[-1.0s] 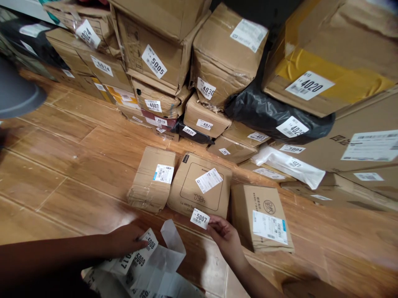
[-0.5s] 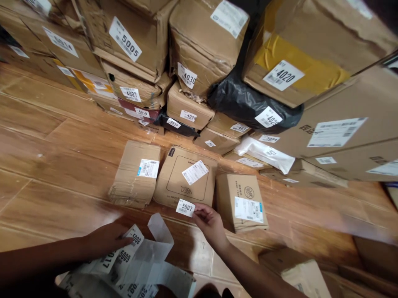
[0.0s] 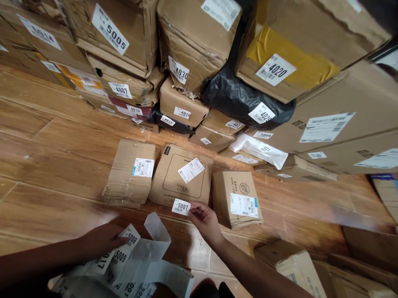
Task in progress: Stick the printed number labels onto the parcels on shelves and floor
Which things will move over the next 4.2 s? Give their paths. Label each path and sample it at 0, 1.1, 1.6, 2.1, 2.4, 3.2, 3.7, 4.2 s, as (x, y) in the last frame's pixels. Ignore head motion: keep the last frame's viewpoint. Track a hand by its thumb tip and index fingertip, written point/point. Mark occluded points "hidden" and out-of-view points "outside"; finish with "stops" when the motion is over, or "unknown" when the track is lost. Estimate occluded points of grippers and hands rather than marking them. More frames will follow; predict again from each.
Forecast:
strip of printed number labels: hidden hidden (124, 244) (131, 234) (136, 226) (131, 232) (127, 260) (129, 263)
number label 5007: (181, 207) (125, 200) (124, 198) stops
number label 5008: hidden hidden hidden hidden (138, 207) (137, 210) (186, 216) (186, 212)
number label 5009: hidden hidden hidden hidden (130, 223) (128, 221) (131, 260) (135, 259)
right hand: (187, 213)/(188, 207) (127, 201)/(129, 200) (123, 197)/(126, 198) (123, 208)/(123, 200) (136, 206)/(136, 197) (137, 206)/(141, 206) (188, 212)/(186, 215) (185, 209)/(190, 204)

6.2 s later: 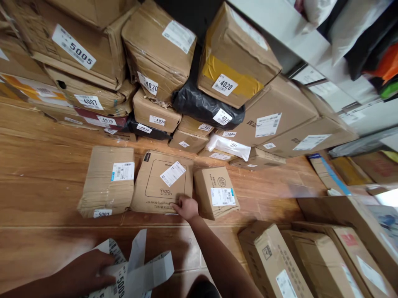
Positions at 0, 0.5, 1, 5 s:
strip of printed number labels: hidden (130, 267) (187, 253) (139, 134)
worn rectangular cardboard box: (108, 180) (108, 180) (108, 180) (176, 68)
number label 5007: (103, 213) (103, 213) (103, 213) (169, 93)
number label 5009: hidden (122, 275) (193, 234) hidden
right hand: (170, 205)/(179, 205) (178, 218)/(176, 203) (194, 253)/(187, 241) (200, 41)/(185, 52)

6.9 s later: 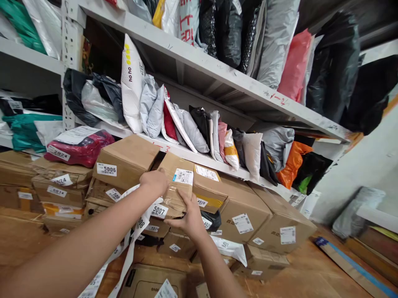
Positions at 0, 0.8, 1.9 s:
strip of printed number labels: (132, 232) (113, 252) (124, 245)
number label 5007: (159, 211) (163, 206) (175, 202)
number label 5008: (141, 224) (120, 246) (129, 239)
left hand: (165, 181)/(159, 173) (152, 214)/(147, 184) (154, 201)/(151, 185)
right hand: (167, 224)/(179, 189) (171, 212)/(181, 193) (160, 168)/(163, 159)

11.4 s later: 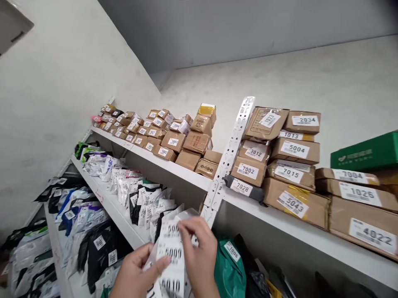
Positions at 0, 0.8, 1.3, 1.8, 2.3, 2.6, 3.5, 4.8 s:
strip of printed number labels: (169, 261) (169, 187) (180, 175) (176, 175) (174, 177) (173, 174) (175, 170) (175, 174)
number label 5008: (172, 229) (182, 158) hidden hidden hidden hidden hidden hidden
number label 5009: (172, 253) (175, 169) (186, 148) (186, 148) (199, 143) (193, 142) stops
number label 5010: (170, 286) (180, 184) (194, 160) (191, 161) (188, 164) (186, 161) (206, 123) (208, 124)
number label 5011: hidden (173, 186) (186, 167) (182, 167) (179, 171) (178, 167) (184, 153) (208, 108)
left hand: (169, 245)/(164, 255) (173, 167)/(178, 170) (185, 157)/(186, 161) (182, 159)/(182, 164) (179, 159)/(177, 168) (177, 158)/(180, 164) (182, 154)/(185, 158) (181, 159)/(182, 163)
right hand: (186, 222)/(181, 225) (181, 164)/(183, 163) (193, 145)/(193, 147) (186, 146)/(190, 148) (201, 143)/(204, 138) (186, 148)/(188, 149) (203, 121)/(204, 121) (213, 105)/(212, 104)

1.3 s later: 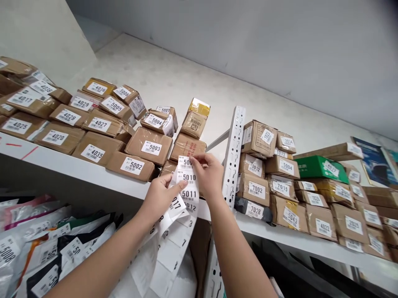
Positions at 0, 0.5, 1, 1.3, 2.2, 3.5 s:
strip of printed number labels: (179, 211) (171, 213) (170, 218) (168, 214) (173, 205) (172, 212)
number label 5009: (185, 163) (185, 163) (192, 152) stops
number label 5010: (187, 178) (183, 178) (180, 185) (176, 180) (194, 124) (196, 126)
number label 5011: (188, 195) (179, 195) (177, 204) (175, 197) (183, 171) (200, 106)
left hand: (187, 179)/(183, 183) (180, 181)/(176, 189) (176, 184)/(169, 197) (173, 181)/(173, 190) (184, 176)/(183, 178) (180, 184)/(177, 188)
right hand: (192, 158)/(191, 160) (184, 159)/(186, 161) (194, 153)/(198, 146) (185, 164)/(185, 163) (197, 123)/(199, 124) (209, 105)/(206, 103)

